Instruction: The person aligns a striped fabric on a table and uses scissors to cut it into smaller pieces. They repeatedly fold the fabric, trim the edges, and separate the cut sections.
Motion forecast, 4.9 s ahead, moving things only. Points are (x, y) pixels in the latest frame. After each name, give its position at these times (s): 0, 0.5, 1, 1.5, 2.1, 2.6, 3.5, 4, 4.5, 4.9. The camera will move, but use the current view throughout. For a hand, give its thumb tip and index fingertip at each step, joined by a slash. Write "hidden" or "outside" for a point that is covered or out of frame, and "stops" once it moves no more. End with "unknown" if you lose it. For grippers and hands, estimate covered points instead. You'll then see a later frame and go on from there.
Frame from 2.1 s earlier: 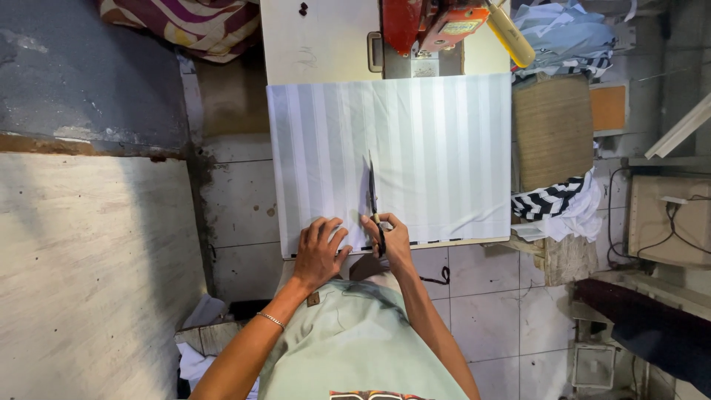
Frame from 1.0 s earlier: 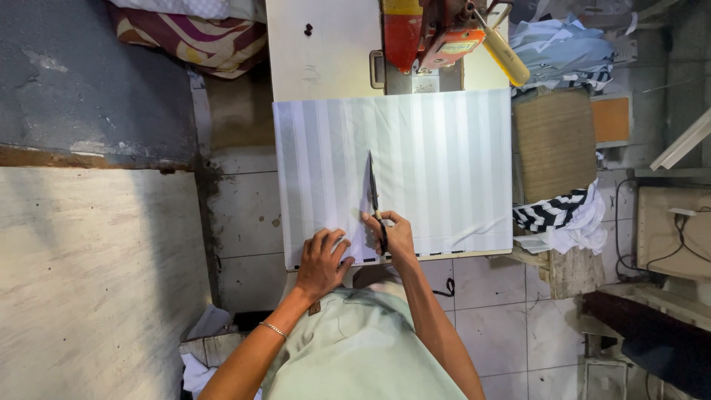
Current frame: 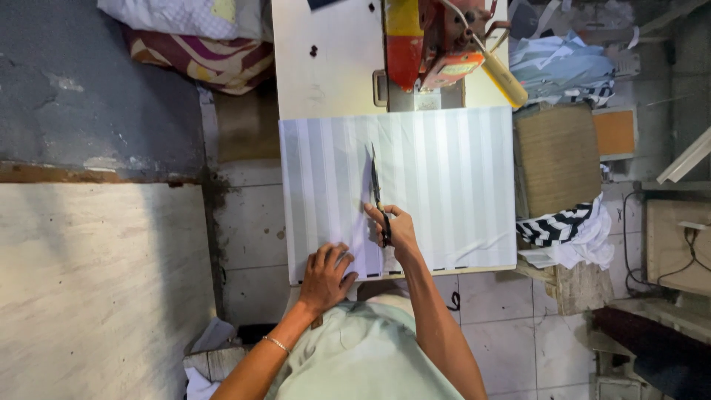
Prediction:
black-handled tailor scissors: (379, 201) (377, 196) (376, 184) (377, 180) (374, 167) (373, 167) (472, 266) (479, 309) (524, 311) (519, 293)
smaller white fabric piece: hidden hidden hidden hidden (327, 197) (325, 197) (297, 138) outside (350, 61) (350, 61)
left hand: (357, 274)/(350, 259) (356, 272)/(350, 260) (356, 273)/(350, 260) (356, 273)/(351, 260) (355, 272)/(350, 260) (356, 272)/(349, 260) (270, 115)/(277, 118) outside (356, 151)/(336, 134) (391, 233)/(365, 204)
right hand: (365, 207)/(374, 215) (363, 204)/(374, 211) (362, 192)/(372, 198) (362, 186)/(374, 194) (357, 171)/(371, 182) (355, 172)/(369, 181) (456, 270)/(459, 275) (464, 307)/(464, 315) (506, 310)/(506, 314) (502, 300)/(505, 303)

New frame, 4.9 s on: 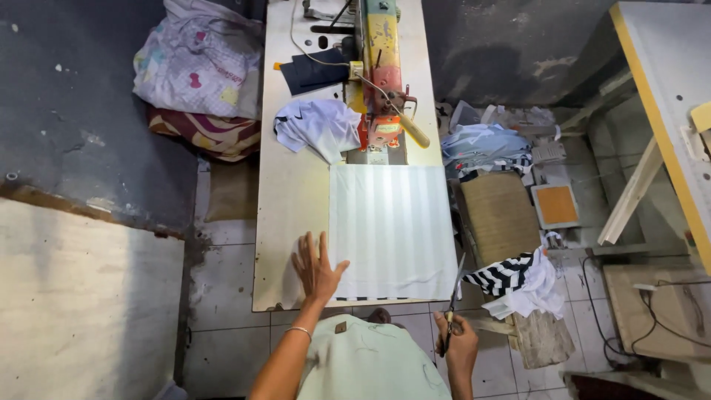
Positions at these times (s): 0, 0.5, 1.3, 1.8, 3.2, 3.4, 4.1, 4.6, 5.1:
black-handled tailor scissors: (452, 306) (446, 301) (452, 293) (424, 291) (410, 246) (417, 239) (434, 198) (423, 194) (426, 228)
large folded striped fabric: (392, 233) (359, 242) (370, 237) (366, 240) (350, 243) (348, 237) (343, 226) stops
left hand: (346, 263)/(322, 233) (293, 276)/(273, 264) (327, 286)/(323, 282) (324, 287)/(314, 286) (308, 208)/(293, 180) (304, 198)/(286, 168) (334, 264)/(326, 220) (344, 275)/(328, 241) (334, 289)/(313, 261)
right hand: (437, 312)/(442, 318) (434, 310)/(442, 313) (442, 299)/(452, 298) (412, 301)/(425, 300) (398, 263)/(420, 243) (403, 257)/(424, 245) (422, 215)/(439, 200) (419, 209)/(431, 192) (415, 250)/(433, 238)

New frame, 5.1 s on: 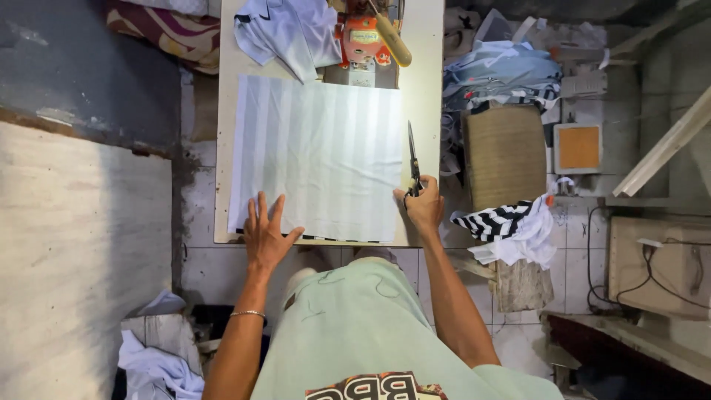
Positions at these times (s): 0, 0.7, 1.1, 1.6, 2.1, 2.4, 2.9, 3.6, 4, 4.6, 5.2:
black-handled tailor scissors: (414, 168) (402, 238) (435, 191) (429, 147) (420, 160) (410, 174) stops
left hand: (303, 229)/(282, 198) (371, 191)/(391, 145) (376, 199)/(379, 154) (317, 212)/(290, 171) (263, 207)/(245, 185) (242, 216)/(223, 204) (237, 216)/(225, 210) (230, 213)/(224, 213) (231, 217)/(225, 215) (236, 219)/(229, 216) (275, 221)/(262, 200)
right hand: (396, 193)/(419, 180) (386, 265)/(397, 258) (409, 215)/(430, 202) (412, 180)/(426, 163) (406, 193)/(419, 178) (388, 241)/(405, 236) (388, 242)/(404, 236) (389, 242)/(405, 236) (389, 243)/(404, 236) (387, 237)/(395, 241) (383, 244)/(397, 237)

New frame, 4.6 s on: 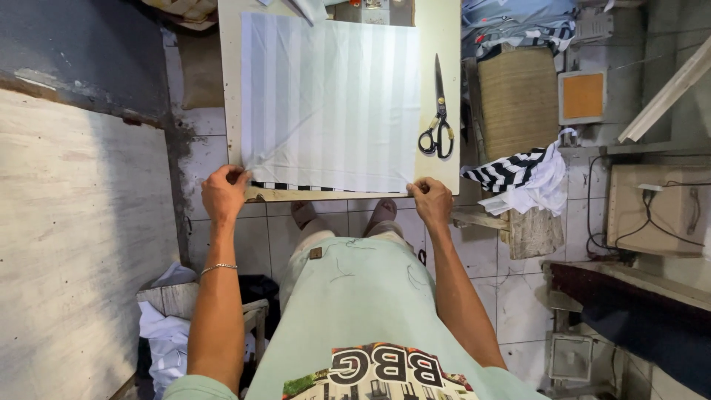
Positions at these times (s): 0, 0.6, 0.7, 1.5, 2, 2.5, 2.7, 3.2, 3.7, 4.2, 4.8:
large folded striped fabric: (330, 106) (328, 106) (327, 105) (321, 110) (325, 112) (335, 112) (333, 109) (342, 111) (371, 175) (363, 156) (370, 146)
left hand: (249, 174)/(241, 172) (291, 173)/(275, 152) (291, 174)/(275, 153) (293, 184)/(276, 160) (327, 183)/(306, 150) (318, 203)/(290, 178) (296, 203)/(281, 184) (256, 173)/(256, 161) (256, 119)/(242, 99) (243, 128)/(226, 105) (236, 110)/(219, 86)
right hand: (406, 186)/(413, 189) (402, 193)/(415, 185) (402, 193)/(416, 185) (402, 195)/(416, 184) (403, 200)/(404, 185) (418, 173)/(418, 172) (419, 161)/(419, 158) (437, 129)/(435, 127) (495, 100)/(499, 89) (486, 111)/(495, 95) (498, 106)/(508, 93)

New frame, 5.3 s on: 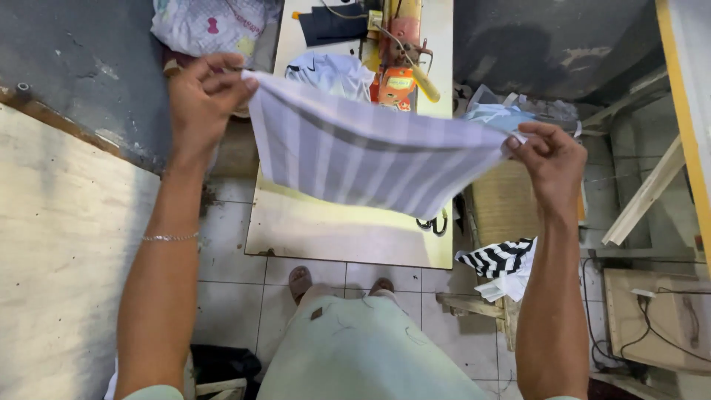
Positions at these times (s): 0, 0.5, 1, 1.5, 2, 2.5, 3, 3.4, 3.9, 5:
black-handled tailor scissors: (435, 222) (435, 222) (435, 222) (435, 222) (439, 189) (439, 132) (442, 141) stops
large folded striped fabric: (372, 150) (345, 190) (346, 201) (347, 206) (345, 207) (346, 210) (348, 185) (347, 178) (349, 186) (345, 189)
left hand: (257, 84)/(242, 62) (243, 213)/(233, 193) (266, 247)/(263, 236) (271, 256)/(267, 244) (355, 225)/(347, 198) (348, 202)/(340, 166) (345, 176)/(338, 143) (294, 228)/(295, 213) (283, 233)/(282, 229) (287, 247)/(282, 231)
right hand: (511, 140)/(521, 130) (439, 231)/(447, 215) (413, 255)/(418, 246) (415, 264)/(419, 257) (427, 217)/(432, 202) (425, 165)/(428, 153) (399, 167)/(402, 154) (410, 237)/(412, 231) (411, 244)/(413, 241) (406, 252)/(410, 232)

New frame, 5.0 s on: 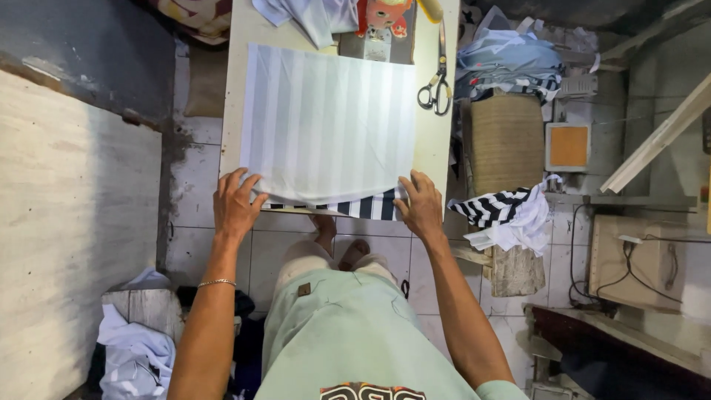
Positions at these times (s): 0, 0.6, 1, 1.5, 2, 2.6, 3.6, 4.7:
left hand: (264, 197)/(257, 180) (260, 201)/(250, 181) (259, 201)/(250, 180) (238, 187)/(235, 175) (248, 204)/(224, 189) (247, 201)/(223, 190) (318, 201)/(312, 199) (311, 203)/(297, 179)
right hand: (395, 202)/(400, 181) (404, 201)/(405, 195) (400, 196)/(401, 194) (401, 200)/(405, 196) (402, 198)/(404, 197) (399, 207)/(402, 199) (396, 222)/(408, 200) (397, 215)/(405, 197)

